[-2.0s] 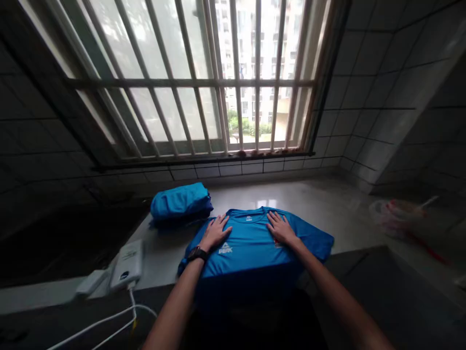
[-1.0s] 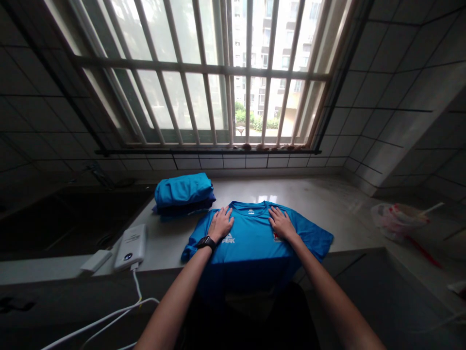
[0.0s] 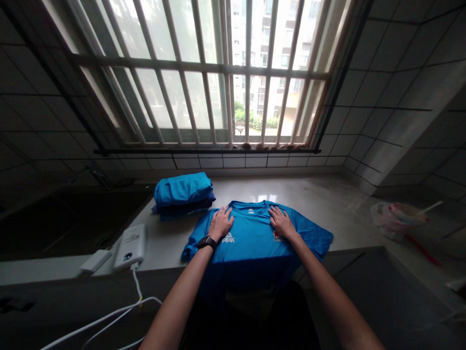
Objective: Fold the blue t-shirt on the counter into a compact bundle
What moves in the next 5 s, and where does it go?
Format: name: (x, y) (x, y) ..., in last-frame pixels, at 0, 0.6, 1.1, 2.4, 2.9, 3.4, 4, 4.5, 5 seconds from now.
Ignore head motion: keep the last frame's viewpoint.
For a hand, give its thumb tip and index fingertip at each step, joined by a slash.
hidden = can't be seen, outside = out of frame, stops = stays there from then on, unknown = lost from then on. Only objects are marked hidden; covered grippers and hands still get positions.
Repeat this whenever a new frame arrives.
blue t-shirt with white print: (252, 245) (253, 245) (253, 244) (251, 245) (249, 244) (247, 245) (247, 245) (243, 247) (239, 246)
left hand: (231, 217)/(232, 209) (232, 217)/(232, 209) (231, 217)/(232, 208) (231, 217)/(232, 209) (232, 216)/(232, 208) (232, 217)/(232, 208) (234, 218)/(232, 208) (234, 218)/(232, 209) (196, 234)/(189, 235)
right hand: (271, 219)/(267, 210) (297, 224)/(288, 216) (303, 227)/(293, 223) (283, 202)/(282, 208) (273, 215)/(271, 218) (268, 220)/(267, 236) (263, 218)/(266, 208) (261, 219)/(259, 209) (261, 219)/(260, 209)

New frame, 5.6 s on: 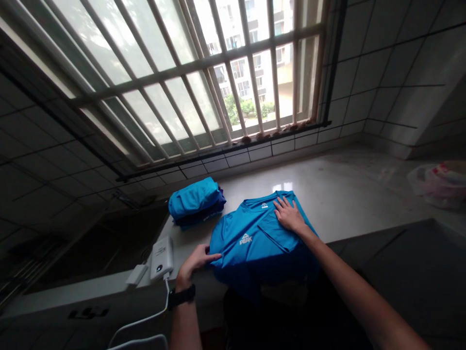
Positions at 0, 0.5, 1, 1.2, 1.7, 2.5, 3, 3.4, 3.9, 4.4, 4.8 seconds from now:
blue t-shirt with white print: (261, 244) (259, 242) (260, 243) (262, 242) (274, 240) (272, 241) (272, 238) (267, 232) (263, 231) (267, 233) (265, 223)
left hand: (223, 251)/(215, 250) (215, 245)/(208, 241) (215, 230)/(215, 233) (221, 240)/(212, 234) (250, 210)/(251, 199) (251, 207)/(248, 201) (252, 203)/(248, 201) (253, 194)/(251, 191) (231, 209)/(226, 210) unknown
right hand: (276, 210)/(273, 201) (276, 210)/(273, 201) (276, 210)/(273, 201) (276, 211)/(273, 202) (278, 211)/(273, 202) (284, 194)/(283, 187) unknown

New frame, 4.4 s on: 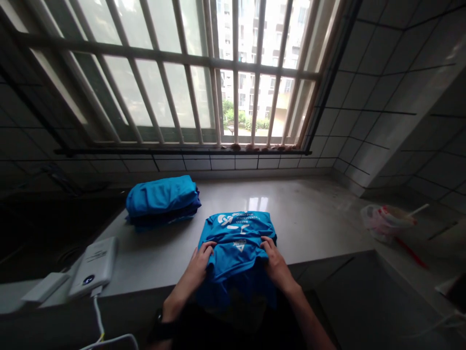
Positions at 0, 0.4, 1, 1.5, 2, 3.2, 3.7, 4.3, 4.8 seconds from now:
blue t-shirt with white print: (237, 249) (239, 237) (240, 237) (237, 233) (252, 243) (247, 228) (241, 247) (242, 229) (245, 224)
right hand: (263, 256)/(257, 249) (268, 228)/(263, 222) (263, 252)/(262, 237) (260, 233)/(259, 222) (254, 275)/(251, 257) (255, 244)/(253, 231) (257, 270)/(242, 253) (258, 228)/(258, 225) (262, 226)/(259, 224)

